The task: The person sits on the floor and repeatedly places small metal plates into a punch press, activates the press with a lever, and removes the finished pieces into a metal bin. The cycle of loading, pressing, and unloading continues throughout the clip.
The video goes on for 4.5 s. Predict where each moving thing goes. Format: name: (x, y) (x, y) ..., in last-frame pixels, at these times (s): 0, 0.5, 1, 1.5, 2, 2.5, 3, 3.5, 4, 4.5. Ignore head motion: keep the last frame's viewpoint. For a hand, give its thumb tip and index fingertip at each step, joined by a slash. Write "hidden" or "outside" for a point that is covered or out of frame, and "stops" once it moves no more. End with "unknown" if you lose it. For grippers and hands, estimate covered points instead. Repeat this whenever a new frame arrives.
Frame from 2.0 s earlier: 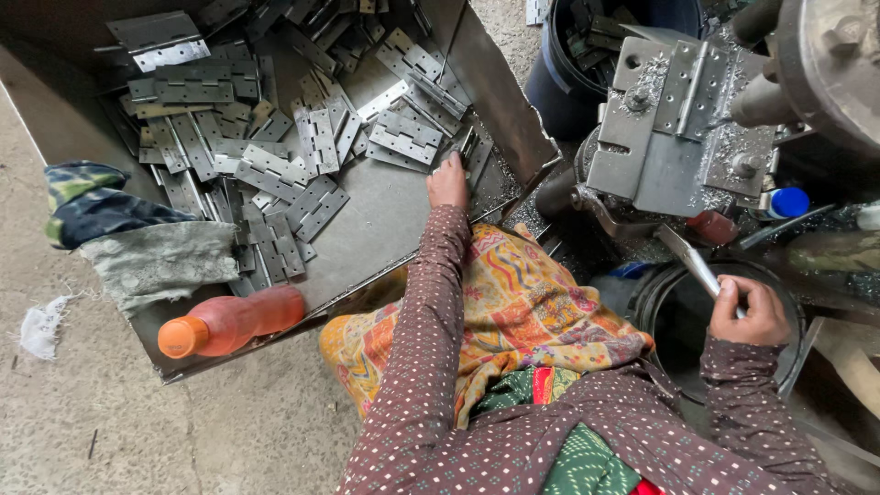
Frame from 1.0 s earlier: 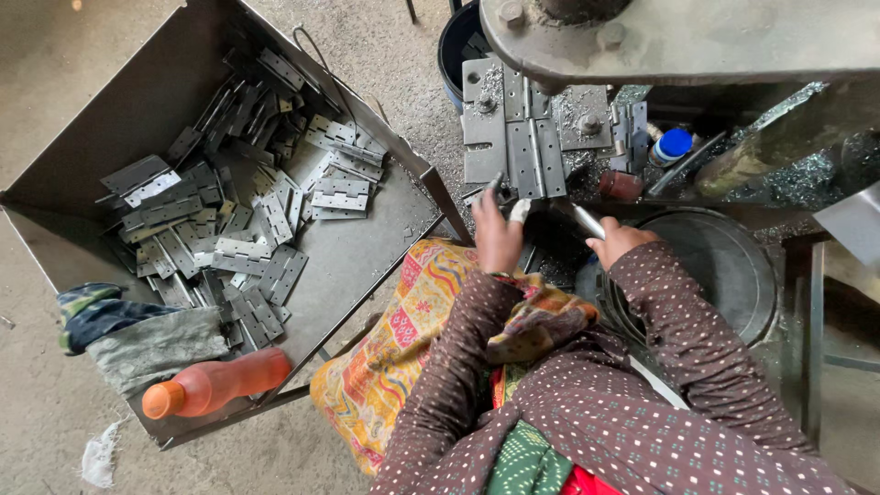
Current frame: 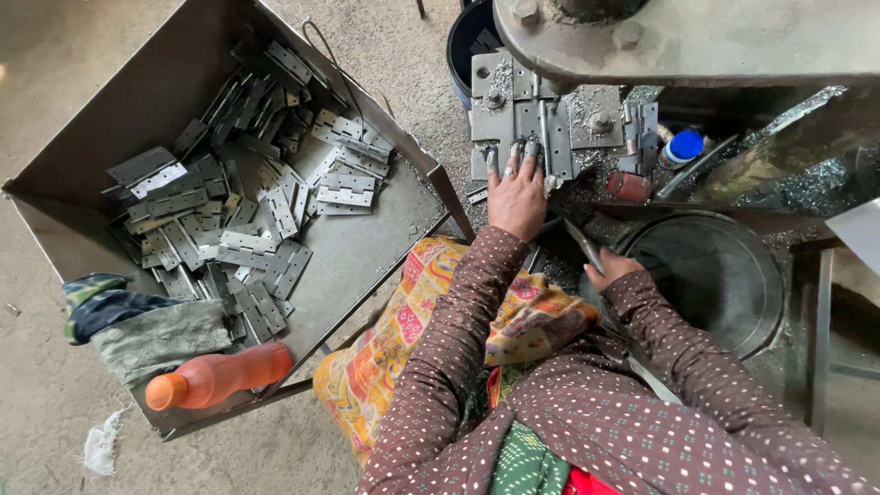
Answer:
steel hinge: (542, 136) (542, 137) (540, 131) (537, 118) (539, 107) (536, 97) (533, 104) (566, 185) (495, 119) (525, 152)
left hand: (541, 181)/(534, 162) (537, 189)/(535, 165) (532, 180)/(528, 164) (530, 173)/(526, 156) (533, 155)/(531, 144) (523, 130)/(523, 123) (523, 141)/(522, 134) (547, 207)/(551, 198) (498, 154)/(492, 147) (535, 190)/(510, 169)
right hand: (587, 267)/(605, 254) (586, 258)/(606, 248) (585, 264)/(606, 252) (579, 269)/(598, 255) (581, 270)/(599, 256) (581, 264)/(602, 257) (589, 246)/(606, 240) (610, 225)/(624, 214) (606, 227)/(618, 219) (609, 228)/(617, 222)

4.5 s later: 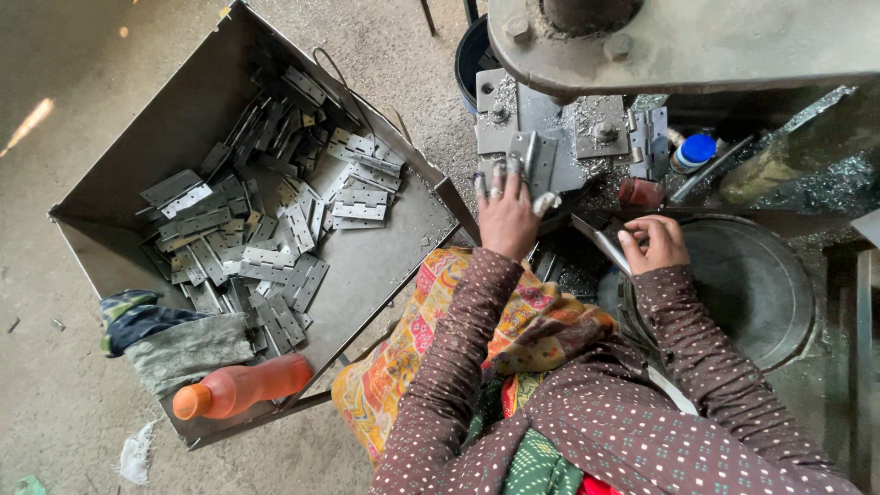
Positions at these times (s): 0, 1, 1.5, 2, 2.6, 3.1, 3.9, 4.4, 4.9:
metal press lever: (601, 242) (595, 240) (593, 251) (592, 250) (593, 251) (632, 219) (673, 225) (625, 225) (599, 227)
steel hinge: (532, 162) (544, 137) (541, 131) (544, 115) (540, 103) (541, 94) stops
steel hinge: (360, 205) (360, 205) (360, 205) (360, 205) (360, 205) (360, 205) (368, 205) (390, 233) (518, 162)
left hand: (544, 198)/(520, 179) (539, 172)/(535, 154) (538, 175)/(534, 162) (543, 159)/(539, 152) (538, 144)/(536, 143) (431, 222)/(408, 202) (388, 204)/(384, 188) (390, 249)/(381, 236) (532, 186)/(504, 162)
right hand: (622, 235)/(631, 228) (595, 269)/(620, 258) (591, 278)/(612, 258) (595, 275)/(613, 260) (596, 269)/(616, 259) (640, 247)/(667, 237) (681, 256)/(708, 238) (636, 254)/(663, 238) (608, 262)/(633, 243)

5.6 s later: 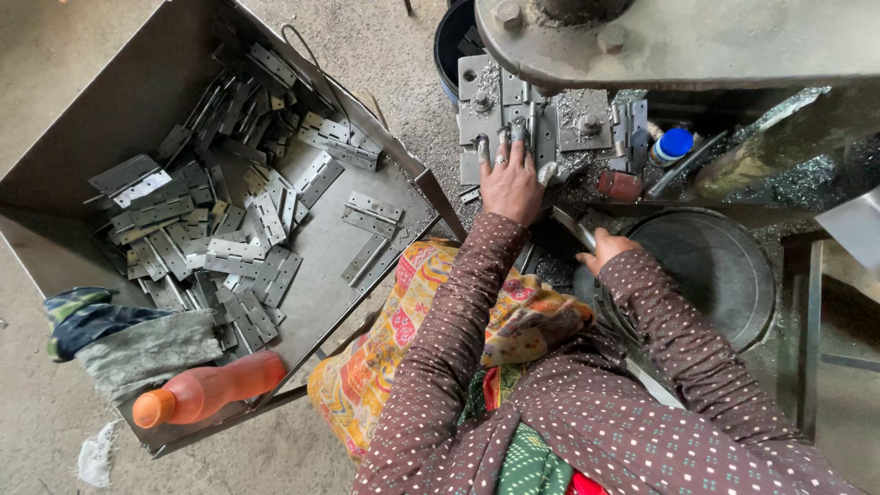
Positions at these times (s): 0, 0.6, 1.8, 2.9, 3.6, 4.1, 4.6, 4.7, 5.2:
steel hinge: (529, 133) (525, 121) (528, 105) (535, 162) (505, 149) (531, 146) (528, 138) (529, 135) (526, 115)
left hand: (545, 166)/(523, 145) (530, 164)/(520, 146) (521, 147)/(520, 142) (534, 193)/(530, 186) (508, 157)/(485, 129) (532, 184)/(521, 164) (525, 174)/(517, 154) (525, 177)/(518, 161) (522, 156)/(517, 142)
right hand: (582, 259)/(604, 247) (580, 255)/(603, 244) (578, 261)/(601, 246) (597, 223)/(608, 219) (596, 225)/(607, 220) (596, 226)/(608, 222) (568, 266)/(591, 244) (565, 265)/(588, 243) (570, 259)/(592, 239)

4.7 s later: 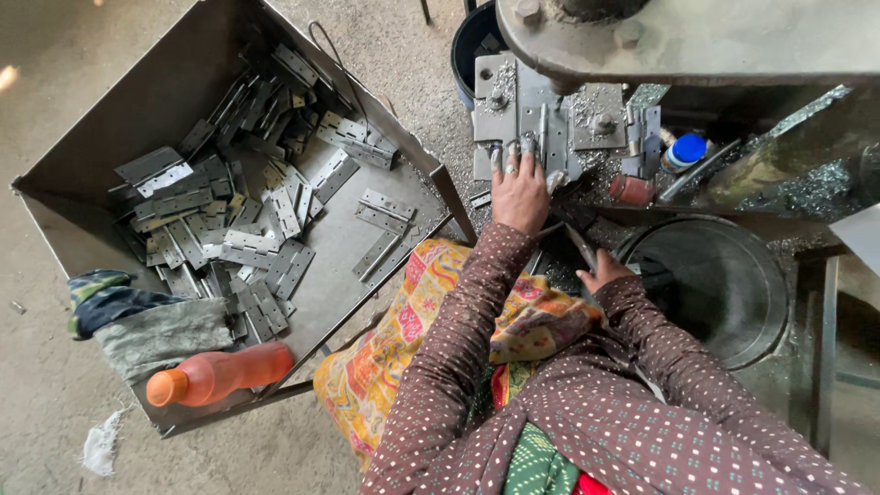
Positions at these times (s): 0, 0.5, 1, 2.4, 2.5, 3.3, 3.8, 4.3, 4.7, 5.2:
metal press lever: (582, 247) (581, 245) (584, 238) (626, 218) (628, 218) (645, 208) (624, 216) (605, 224) (590, 228) (590, 229)
steel hinge: (543, 136) (541, 118) (543, 109) (542, 85) stops
steel hinge: (377, 256) (377, 256) (377, 256) (377, 250) (380, 251) (367, 256) (360, 232) (407, 249) (536, 171) (546, 143)
left hand: (538, 180)/(532, 164) (535, 160)/(530, 146) (539, 148)/(535, 141) (388, 246)/(378, 234) (388, 249)/(378, 240) (375, 243)/(368, 224) (377, 228)/(370, 219) (382, 253)/(372, 235) (516, 213)/(508, 185) (552, 188)/(543, 164)
right hand: (574, 271)/(598, 250) (580, 266)/(602, 246) (581, 262)/(605, 255) (624, 245)/(646, 217) (628, 245)/(648, 220) (643, 234)/(659, 219) (567, 185)/(585, 174) (610, 250)/(630, 238) (593, 255)/(616, 242) (592, 256)/(615, 242)

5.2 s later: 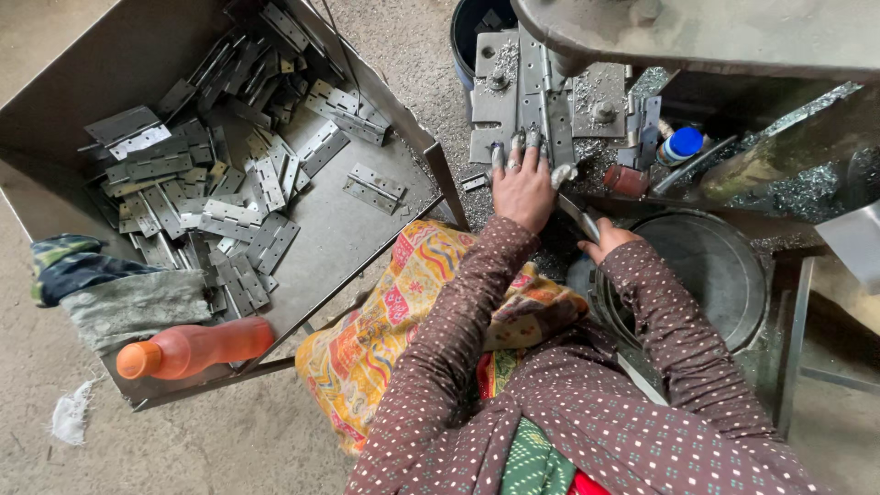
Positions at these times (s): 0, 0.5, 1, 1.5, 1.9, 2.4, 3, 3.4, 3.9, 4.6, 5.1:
metal press lever: (580, 219) (576, 238) (581, 230) (584, 224) (580, 219) (577, 232) (576, 232) (578, 224) (577, 221) (581, 222) (574, 235)
steel hinge: (545, 128) (544, 117) (542, 98) (541, 111) (546, 92) (545, 84) (540, 80) (545, 153) (513, 141) (544, 122) (543, 119)
left hand: (546, 174)/(539, 150) (545, 171)/(534, 153) (541, 147)/(536, 130) (566, 253)/(568, 224) (550, 147)/(540, 136) (538, 137)/(536, 128) (531, 119)/(530, 112) (543, 193)/(542, 173) (550, 148)/(548, 137) (550, 155)/(534, 132) (536, 158)/(529, 142)

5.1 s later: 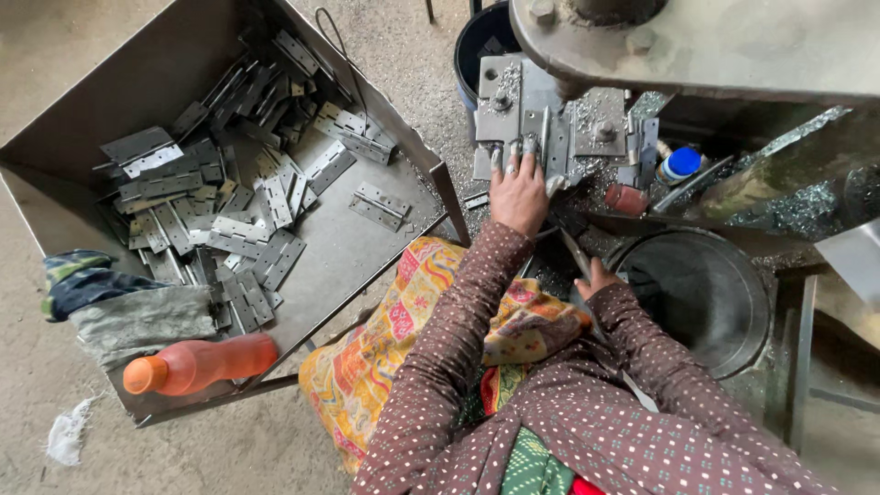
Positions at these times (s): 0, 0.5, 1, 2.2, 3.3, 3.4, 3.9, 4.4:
metal press lever: (576, 253) (574, 252) (576, 252) (612, 231) (618, 231) (618, 232) (593, 238) (579, 237)
steel hinge: (545, 140) (541, 125) (545, 108) (545, 90) stops
steel hinge: (380, 208) (380, 208) (380, 208) (374, 200) (352, 235) (370, 244) (386, 240) (540, 161)
left hand: (538, 177)/(531, 162) (536, 166)/(532, 155) (539, 154)/(537, 147) (418, 192)/(394, 191) (371, 224)/(354, 209) (368, 224)/(348, 216) (364, 234)/(350, 226) (523, 205)/(513, 179)
right hand: (574, 279)/(594, 260) (576, 277)/(594, 265) (577, 273)/(597, 258) (612, 261)/(637, 253) (619, 260)/(640, 253) (619, 261)/(641, 253) (596, 266)/(618, 254) (581, 266)/(604, 254)

